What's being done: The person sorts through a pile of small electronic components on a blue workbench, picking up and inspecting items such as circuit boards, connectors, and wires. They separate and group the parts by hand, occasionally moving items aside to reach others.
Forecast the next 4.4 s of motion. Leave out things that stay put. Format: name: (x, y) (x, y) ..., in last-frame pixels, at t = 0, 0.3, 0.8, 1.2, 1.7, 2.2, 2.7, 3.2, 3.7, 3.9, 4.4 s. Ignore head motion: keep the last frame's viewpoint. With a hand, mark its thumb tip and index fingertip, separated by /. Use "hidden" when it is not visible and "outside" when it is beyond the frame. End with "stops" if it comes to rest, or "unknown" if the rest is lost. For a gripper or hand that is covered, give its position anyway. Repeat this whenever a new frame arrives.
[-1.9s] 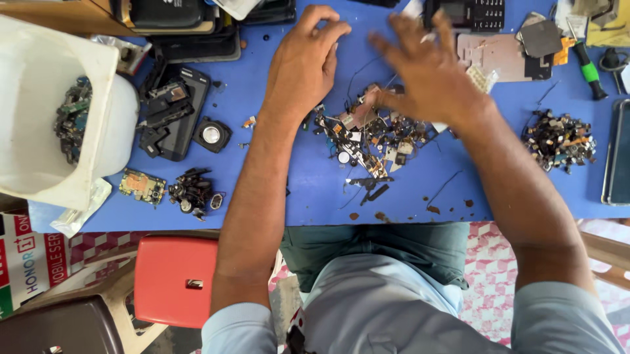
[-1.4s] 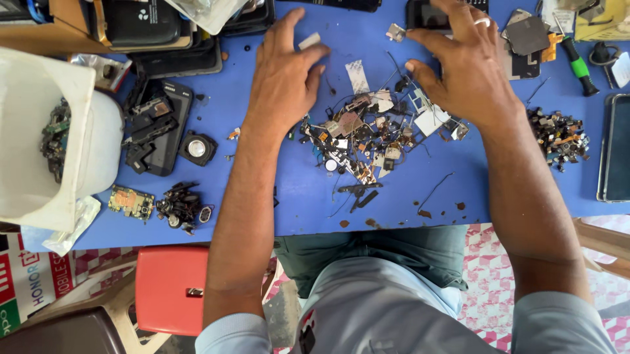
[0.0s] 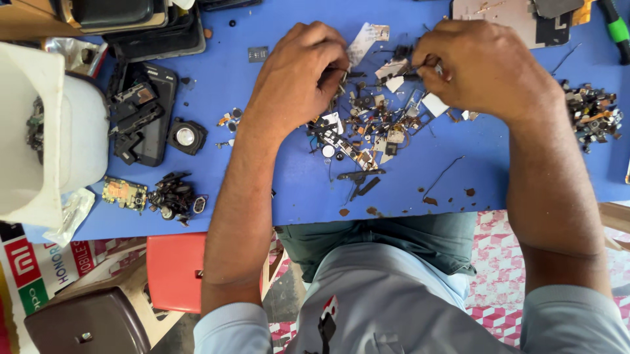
pile of mixed small phone parts: (372, 120) (370, 118) (375, 122) (373, 122) (381, 111) (381, 111) (381, 111) (381, 111) (381, 111) (381, 111) (359, 101)
handful of small dark components: (335, 77) (331, 72) (348, 99) (340, 79) (336, 73) (327, 78) (323, 69) (328, 71) (334, 74) (328, 70) (305, 39)
left hand: (335, 75)/(337, 69) (322, 64)/(333, 60) (348, 116)/(360, 96) (352, 88)/(349, 77) (359, 75)/(355, 68) (359, 68)/(352, 68) (344, 66)/(333, 71) (359, 77)/(348, 62) (365, 77)/(360, 61) (362, 69)/(362, 59) (336, 27)/(333, 20)
right hand: (420, 74)/(417, 60) (409, 97)/(403, 72) (418, 109)/(407, 88) (407, 111)/(408, 95) (439, 81)/(424, 78) (414, 86)/(411, 77) (518, 85)/(522, 78) outside (615, 115)/(604, 100) (611, 114)/(595, 98) (381, 150)/(376, 112)

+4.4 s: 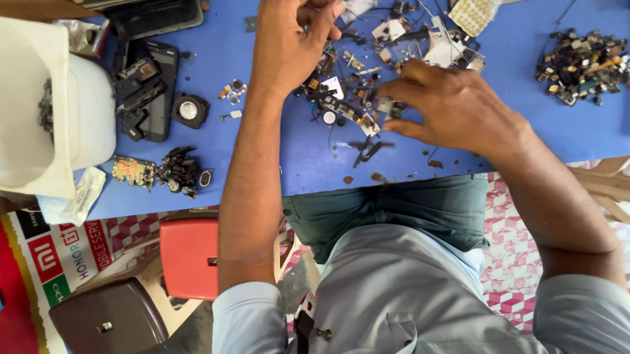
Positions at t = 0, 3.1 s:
left hand: (339, 2)/outside (329, 14)/(327, 22)
right hand: (391, 129)/(384, 90) (554, 52)/(551, 60)

